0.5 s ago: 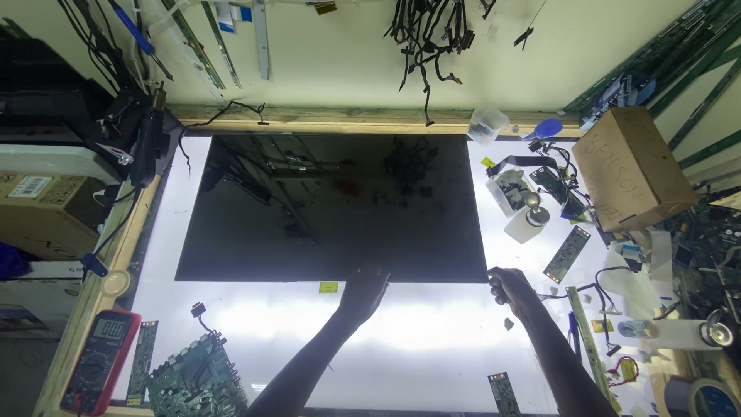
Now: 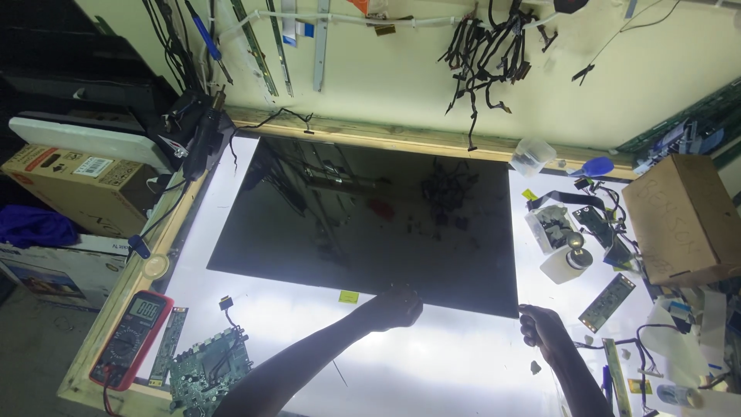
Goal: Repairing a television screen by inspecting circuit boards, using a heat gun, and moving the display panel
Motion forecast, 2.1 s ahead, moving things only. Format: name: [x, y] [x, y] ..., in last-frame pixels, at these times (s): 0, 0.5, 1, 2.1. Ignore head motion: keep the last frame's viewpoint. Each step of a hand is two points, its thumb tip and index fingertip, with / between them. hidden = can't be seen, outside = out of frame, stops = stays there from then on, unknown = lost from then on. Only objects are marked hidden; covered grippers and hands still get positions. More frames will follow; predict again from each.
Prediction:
large black TV display panel: [373, 220] [366, 211] [361, 191] [427, 201]
left hand: [393, 301]/[413, 299] [404, 271]/[418, 276] [412, 249]/[429, 220] [375, 147]/[376, 140]
right hand: [520, 309]/[529, 317] [477, 297]/[494, 277] [473, 240]/[453, 227] [368, 225]/[372, 219]

